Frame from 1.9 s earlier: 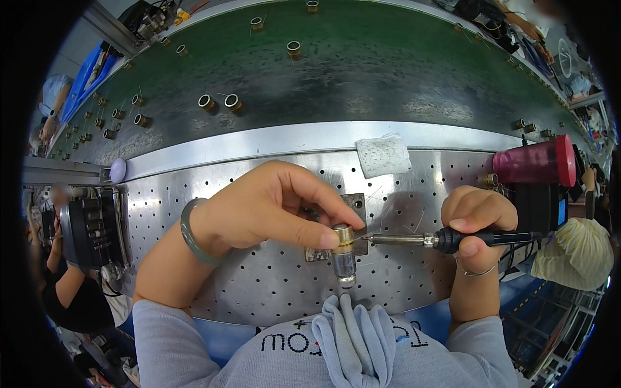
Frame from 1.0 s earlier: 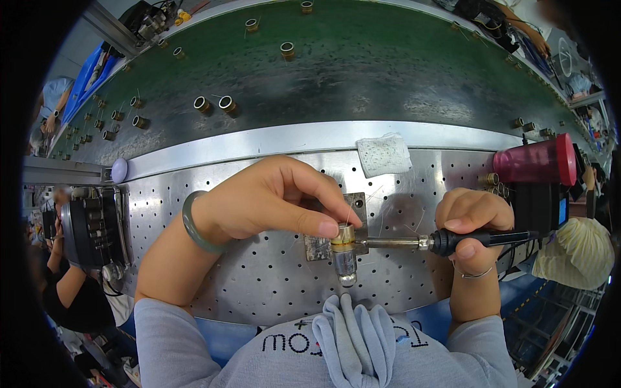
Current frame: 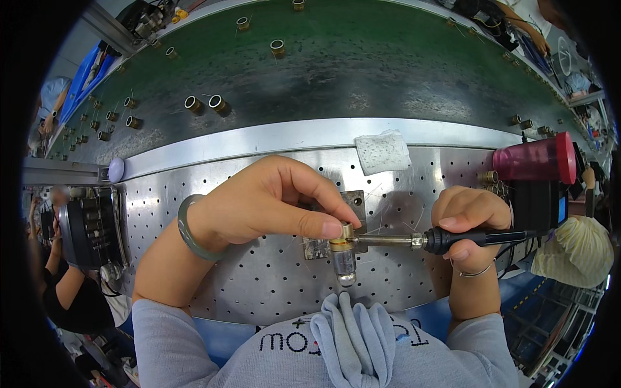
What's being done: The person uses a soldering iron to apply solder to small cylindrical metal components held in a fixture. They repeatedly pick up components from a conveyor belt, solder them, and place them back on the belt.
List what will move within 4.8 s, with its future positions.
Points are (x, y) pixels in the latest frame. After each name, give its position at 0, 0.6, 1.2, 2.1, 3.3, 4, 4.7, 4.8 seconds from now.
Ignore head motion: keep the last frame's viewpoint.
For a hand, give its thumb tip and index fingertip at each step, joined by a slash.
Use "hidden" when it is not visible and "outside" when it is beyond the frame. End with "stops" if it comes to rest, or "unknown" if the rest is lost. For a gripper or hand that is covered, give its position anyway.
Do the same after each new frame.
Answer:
black-handled soldering iron: (439, 241) (437, 245) (437, 244) (461, 229) (459, 231) (440, 244) (454, 239) (449, 240)
small brass cylinder with wires: (342, 235) (343, 234) (343, 234) (337, 212) (142, 90) stops
small brass cylinder with wires: (217, 103) (217, 103) (217, 103) (217, 103) (334, 217) (342, 236) stops
left hand: (337, 236)/(355, 222) (332, 246)/(354, 220) (333, 247)/(354, 220) (325, 210)/(347, 182) (322, 218)/(325, 207) (329, 245)/(353, 222) (327, 236)/(366, 175) (323, 238)/(362, 189)
right hand: (439, 255)/(450, 226) (439, 259)/(450, 231) (438, 259)/(448, 230) (476, 233)/(475, 215) (471, 239)/(474, 217) (443, 254)/(452, 230) (463, 247)/(467, 225) (456, 251)/(462, 227)

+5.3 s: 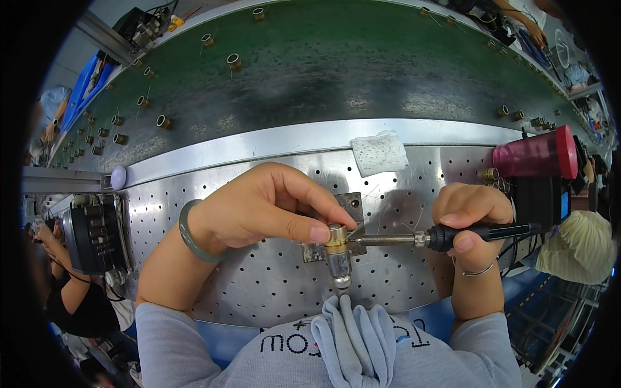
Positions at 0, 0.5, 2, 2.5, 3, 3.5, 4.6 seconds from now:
black-handled soldering iron: (441, 238) (434, 239) (435, 242) (442, 235) (458, 232) (450, 229) (433, 242)
small brass cylinder with wires: (336, 238) (335, 238) (338, 236) (339, 236) (160, 80) (146, 100) (146, 100)
small brass cylinder with wires: (234, 61) (234, 61) (234, 61) (234, 61) (234, 61) (198, 63) (337, 237)
left hand: (322, 242)/(346, 222) (322, 242)/(345, 222) (327, 248)/(349, 222) (326, 247)/(352, 222) (174, 89)/(170, 78) (213, 72)/(209, 60) (324, 248)/(348, 224)
right hand: (446, 248)/(452, 222) (438, 254)/(446, 224) (438, 256)/(447, 226) (448, 245)/(454, 223) (472, 236)/(472, 216) (460, 235)/(463, 214) (435, 257)/(443, 227)

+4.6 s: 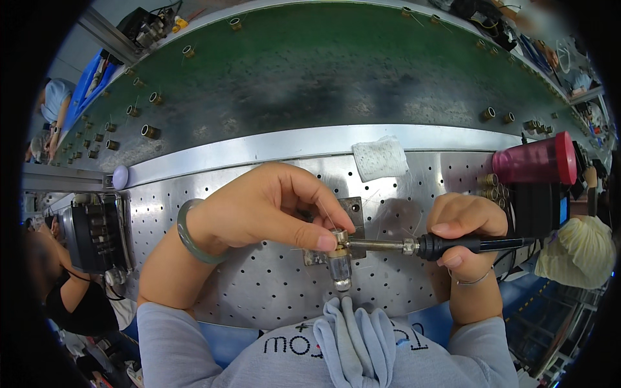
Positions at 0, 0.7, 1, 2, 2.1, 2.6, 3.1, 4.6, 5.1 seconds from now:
black-handled soldering iron: (432, 246) (433, 243) (433, 245) (434, 249) (434, 249) (434, 249) (432, 252) (448, 240) (441, 244)
right hand: (434, 261)/(442, 232) (440, 255)/(446, 230) (435, 257)/(444, 232) (435, 265)/(445, 236) (435, 265)/(444, 236) (434, 265)/(445, 237) (433, 266)/(444, 240) (453, 249)/(462, 227) (443, 258)/(453, 230)

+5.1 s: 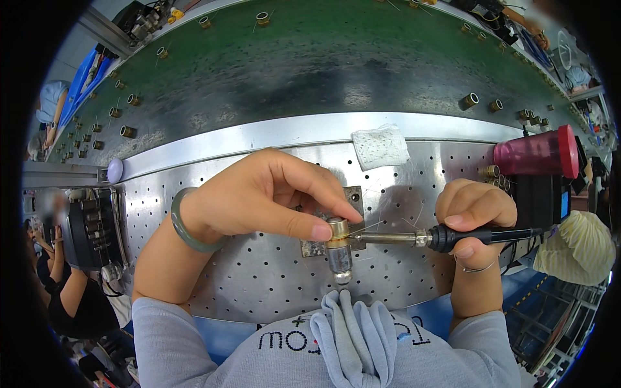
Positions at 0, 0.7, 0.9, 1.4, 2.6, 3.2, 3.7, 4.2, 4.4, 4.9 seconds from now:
black-handled soldering iron: (443, 238) (449, 227) (458, 218) (514, 232) (445, 229) (431, 238) (433, 239) (432, 241) (433, 241) (438, 241)
small brass cylinder with wires: (338, 231) (143, 97) (139, 99) (122, 108) stops
small brass cylinder with wires: (470, 100) (470, 100) (470, 100) (461, 97) (331, 234) stops
left hand: (322, 244)/(352, 218) (156, 100)/(150, 88) (206, 92)/(201, 71) (449, 102)/(461, 94) (328, 232)/(349, 217) (319, 241)/(339, 223) (323, 241)/(348, 218) stops
right hand: (445, 253)/(456, 223) (455, 235)/(459, 212) (466, 227)/(468, 208) (523, 242)/(523, 220) (454, 233)/(456, 216) (433, 248)/(442, 226) (435, 252)/(443, 228) (431, 251)/(442, 229) (431, 252)/(442, 230) (437, 253)/(449, 228)

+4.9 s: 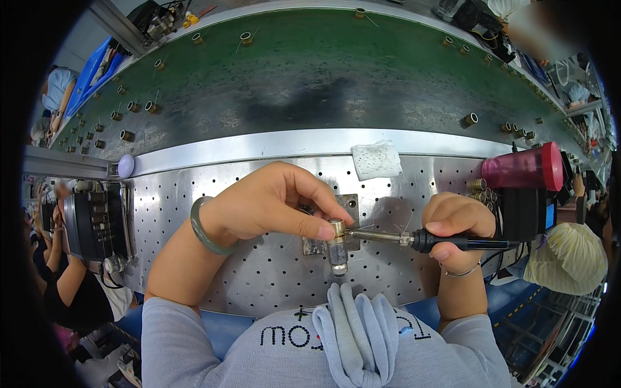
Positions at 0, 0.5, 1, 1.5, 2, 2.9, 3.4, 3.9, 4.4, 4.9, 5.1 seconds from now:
left hand: (326, 240)/(347, 220) (328, 241)/(348, 221) (330, 227)/(358, 172) (326, 233)/(355, 202) (328, 236)/(345, 219) (329, 241)/(348, 220) (330, 240)/(348, 219) stops
right hand: (424, 252)/(434, 230) (422, 250)/(431, 231) (439, 241)/(446, 226) (427, 247)/(436, 227) (424, 256)/(433, 230) (426, 253)/(435, 227) (420, 258)/(431, 233) (421, 253)/(431, 231) stops

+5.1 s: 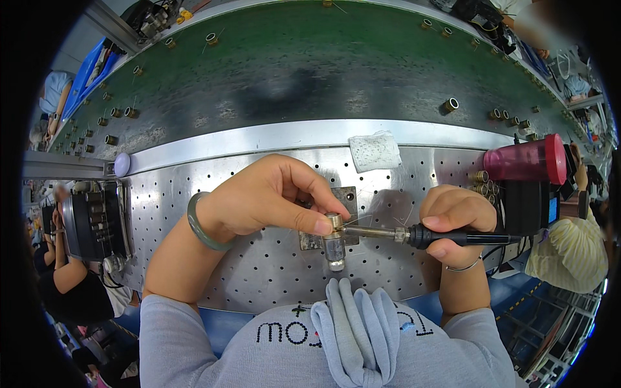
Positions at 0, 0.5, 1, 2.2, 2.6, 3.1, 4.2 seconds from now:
black-handled soldering iron: (422, 236) (422, 236) (425, 233) (440, 224) (440, 224) (461, 229) (431, 225)
small brass cylinder with wires: (333, 226) (333, 225) (335, 225) (301, 159) (150, 93) (139, 97) (139, 97)
small brass cylinder with wires: (449, 106) (449, 106) (449, 106) (449, 106) (449, 106) (449, 106) (302, 220)
left hand: (326, 236)/(344, 214) (327, 236)/(342, 214) (326, 236)/(344, 214) (300, 166)/(314, 146) (159, 93)/(152, 85) (321, 100)/(326, 75) (303, 210)/(317, 198)
right hand: (420, 250)/(431, 225) (419, 249)/(431, 227) (422, 246)/(433, 223) (451, 231)/(454, 212) (446, 232)/(451, 211) (468, 235)/(470, 218) (437, 226)/(441, 212)

